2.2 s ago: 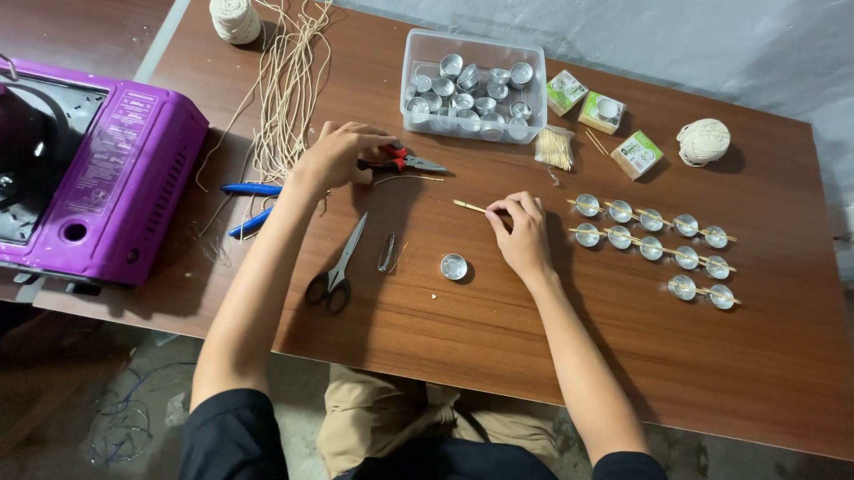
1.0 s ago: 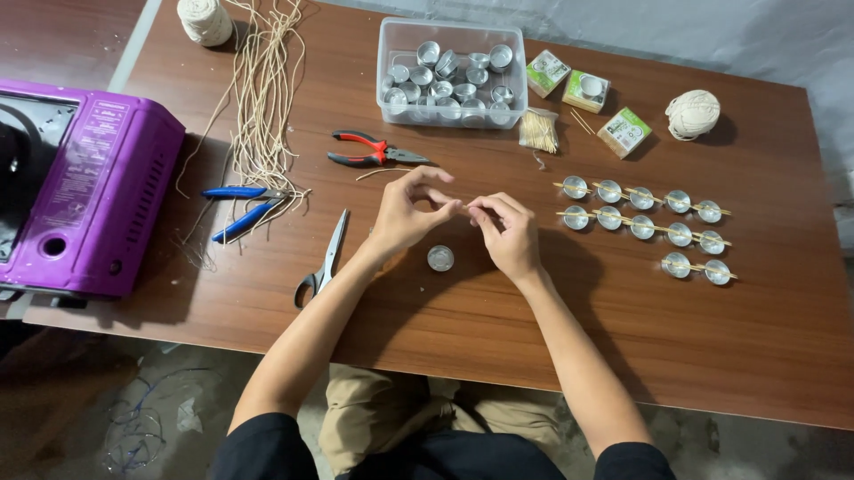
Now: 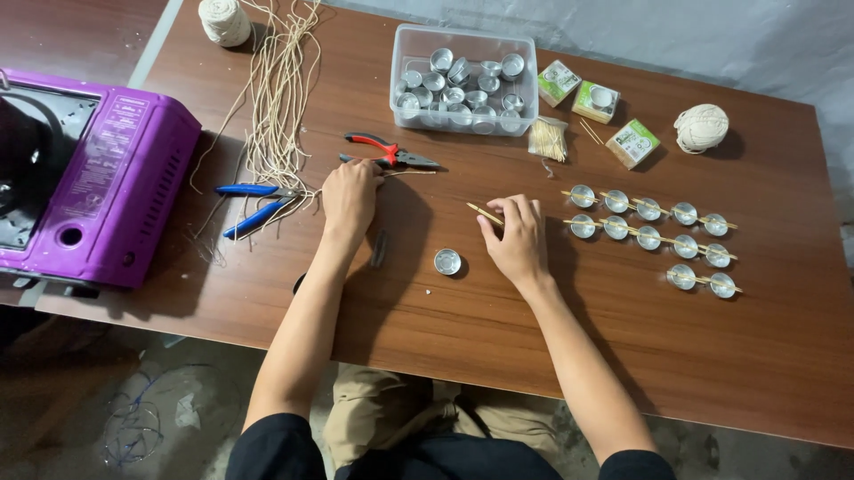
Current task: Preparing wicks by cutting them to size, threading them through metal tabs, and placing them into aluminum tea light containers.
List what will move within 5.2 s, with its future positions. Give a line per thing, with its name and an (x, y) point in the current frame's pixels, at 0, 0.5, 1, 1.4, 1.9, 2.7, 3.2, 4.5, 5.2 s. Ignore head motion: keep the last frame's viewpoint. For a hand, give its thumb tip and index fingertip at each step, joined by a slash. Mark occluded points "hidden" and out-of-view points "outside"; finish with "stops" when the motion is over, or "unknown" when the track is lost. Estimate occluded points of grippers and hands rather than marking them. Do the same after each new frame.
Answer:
black-handled scissors: (299, 284) (315, 273) (347, 280) (367, 280) (380, 281) (491, 239) (485, 229) (478, 231) (502, 218)
length of wick string: (404, 172) (350, 116) (327, 129) (350, 149) (355, 155) (425, 185) (437, 195) (442, 195) (409, 150)
left hand: (378, 183)/(373, 174) (341, 145)/(345, 138) (377, 145)/(373, 144) (399, 157)/(391, 144) (391, 155)/(384, 144) (454, 190)/(451, 188) (463, 202)/(461, 198) (464, 204)/(463, 209) (420, 187)/(406, 170)
right hand: (482, 218)/(492, 209) (341, 307)/(319, 293) (376, 316)/(384, 307) (403, 310)/(404, 295) (400, 307)/(405, 291) (485, 275)/(477, 253) (472, 265)/(471, 248) (460, 260)/(462, 245) (492, 234)/(478, 226)

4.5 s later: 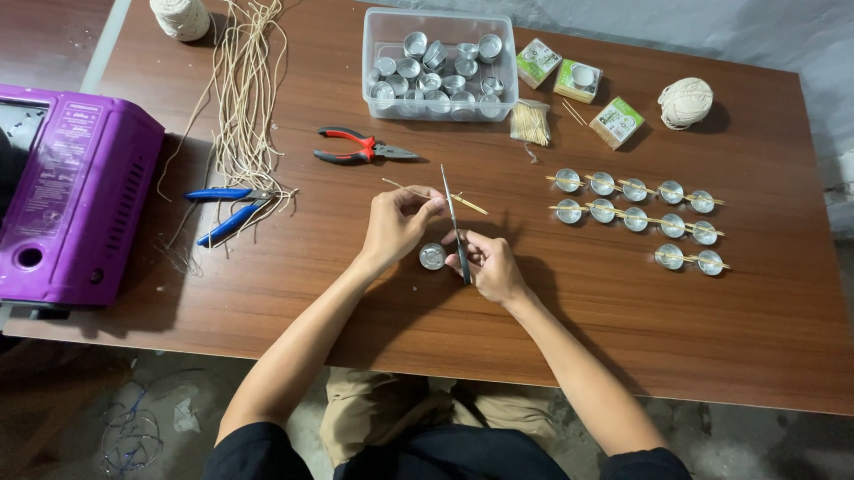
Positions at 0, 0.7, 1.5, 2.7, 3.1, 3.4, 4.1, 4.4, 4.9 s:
black-handled scissors: (456, 232) (481, 217) (489, 211) (317, 263) stops
length of wick string: (419, 193) (381, 147) (437, 176) (436, 189) stops
pair of wooden toothpicks: (470, 204) (470, 204) (470, 204) (455, 200) (454, 199) (454, 201) (453, 204) (468, 210) (466, 205)
left hand: (444, 200)/(444, 204) (398, 184)/(382, 167) (402, 174)/(405, 163) (338, 285)/(302, 255) (419, 296)/(412, 294) (397, 269)/(392, 269) (357, 170)/(354, 160) (457, 210)/(458, 201) (438, 195)/(442, 186)
right hand: (444, 256)/(445, 241) (475, 229)/(461, 220) (487, 223)/(471, 204) (450, 212)/(457, 207) (455, 210)/(460, 208) (453, 207)/(459, 209) (452, 207)/(458, 209) (456, 209)/(464, 212) (474, 219)/(478, 206)

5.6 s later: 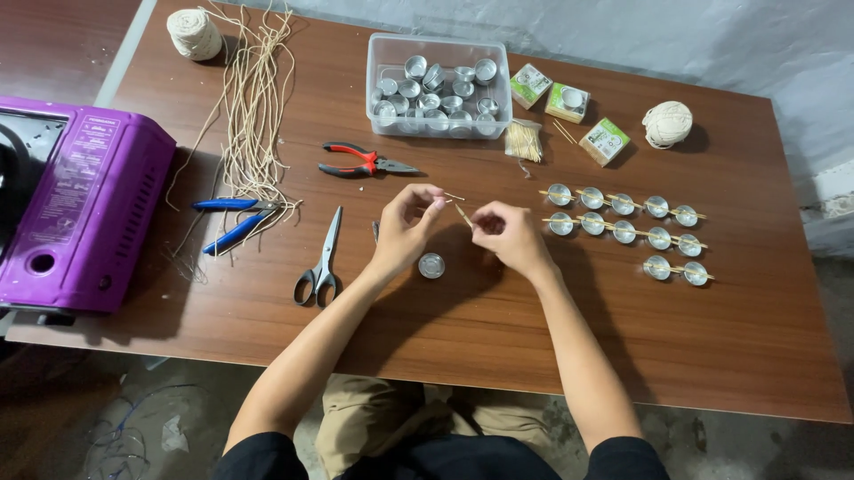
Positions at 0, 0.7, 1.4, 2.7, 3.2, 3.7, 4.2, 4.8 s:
pair of wooden toothpicks: (467, 219) (489, 206) (488, 208) (478, 221) (477, 222) (470, 230) (478, 225) (477, 223)
left hand: (443, 204)/(442, 192) (462, 220)/(455, 209) (466, 222)/(458, 211) (465, 228)/(457, 215) (466, 228)/(457, 219) (466, 232)/(451, 225) (471, 234)/(465, 212) (465, 233)/(464, 228)
right hand: (474, 234)/(473, 217) (485, 209)/(488, 199) (485, 208)/(489, 200) (477, 222)/(477, 218) (479, 219)/(476, 215) (470, 227)/(472, 222) stops

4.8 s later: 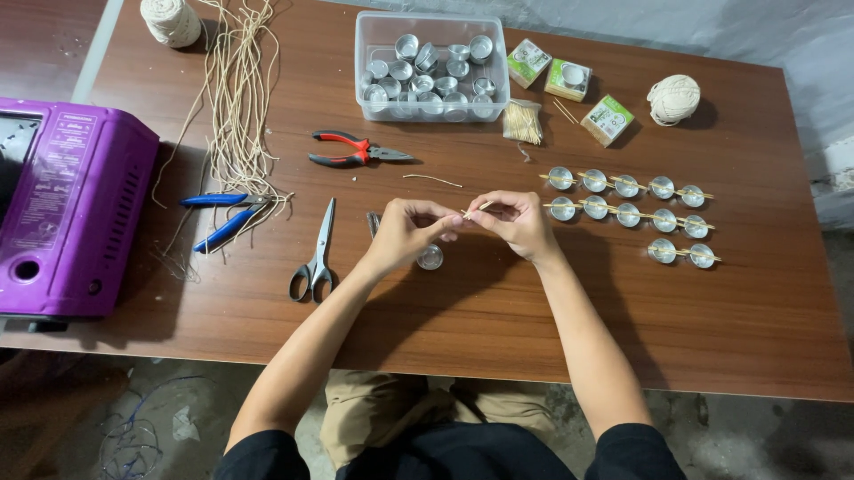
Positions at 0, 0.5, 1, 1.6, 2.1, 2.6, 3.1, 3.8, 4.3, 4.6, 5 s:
pair of wooden toothpicks: (474, 211) (464, 213) (461, 217) (462, 209) (457, 214) (456, 215) (453, 210) (449, 209) (430, 228) (428, 247) (431, 253)
left hand: (461, 222)/(461, 217) (457, 219)/(460, 212) (456, 220)/(460, 212) (450, 218)/(456, 215) (442, 219)/(447, 215) (443, 218)/(444, 220) (439, 215)/(444, 214) (439, 215)/(435, 210) (419, 233)/(421, 227) (416, 255)/(417, 249) (416, 261)/(418, 258)
right hand: (471, 216)/(472, 207) (465, 216)/(463, 210) (467, 215)/(463, 212) (468, 212)/(467, 209) (465, 214)/(464, 214) (463, 217)/(459, 215) (461, 213)/(454, 209) (458, 211)/(454, 202) (440, 229)/(436, 227) (441, 251)/(436, 248) (450, 253)/(445, 253)

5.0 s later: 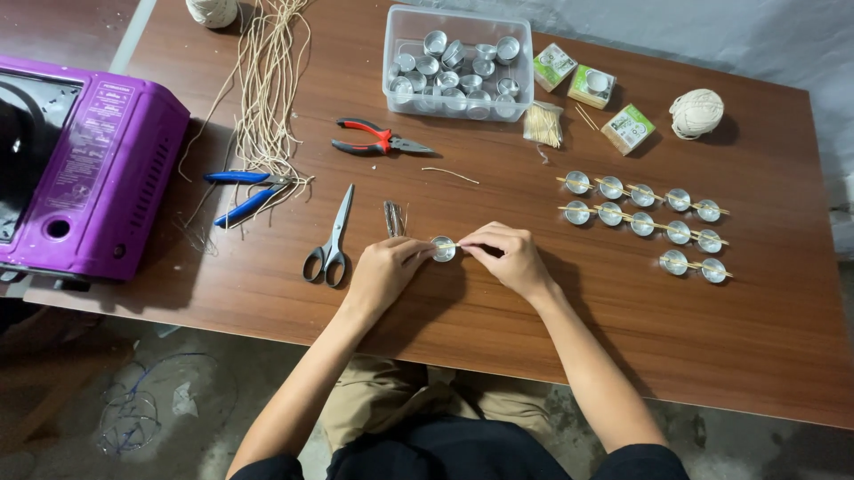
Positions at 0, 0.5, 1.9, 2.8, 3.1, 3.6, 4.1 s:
pair of wooden toothpicks: (446, 245) (444, 247) (446, 249) (594, 252) (637, 253) (646, 247) (654, 249)
aluminum tea light cup: (443, 249) (443, 249) (443, 249) (591, 253) (634, 253) (642, 247) (649, 250)
left hand: (430, 252)/(432, 249) (427, 252)/(430, 250) (435, 276)/(424, 240) stops
right hand: (465, 247)/(460, 246) (465, 250)/(459, 249) (446, 267)/(443, 236) (586, 268)/(599, 242) (629, 270)/(640, 243) (640, 264)/(643, 236) (648, 266)/(651, 241)

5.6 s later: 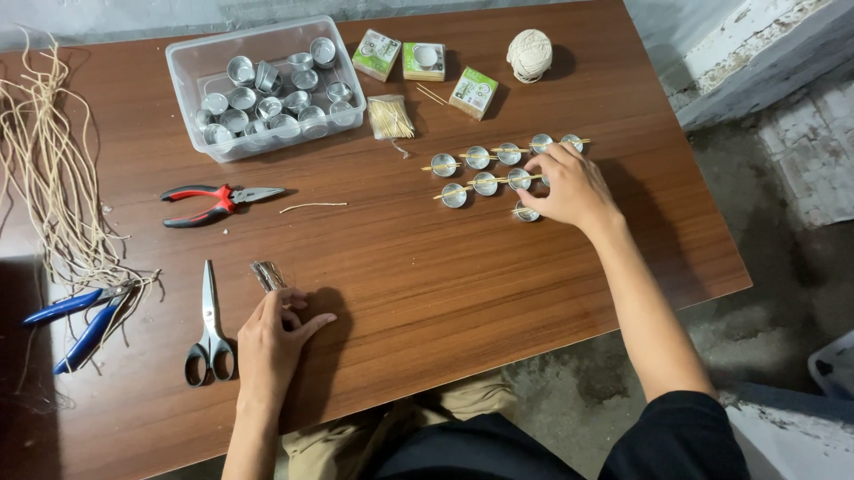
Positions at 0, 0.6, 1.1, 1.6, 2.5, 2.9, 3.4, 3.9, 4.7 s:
small clear packet of metal pieces: (268, 277) (268, 277) (268, 277) (268, 277) (268, 277) (268, 277) (278, 270) (311, 230) (316, 223)
left hand: (331, 320)/(299, 304) (331, 320)/(300, 306) (330, 320)/(299, 306) (326, 321)/(295, 302) (231, 347)/(165, 329) (247, 311)/(213, 288) (285, 285)/(271, 276) (307, 242)/(303, 228) (305, 229)/(309, 224)
right hand: (519, 194)/(532, 172) (515, 197)/(527, 171) (511, 198)/(526, 171) (518, 225)/(522, 201) (331, 210)/(333, 206) (333, 220)/(338, 218) (293, 277)/(273, 265) (317, 242)/(312, 231) (321, 232)/(317, 214)

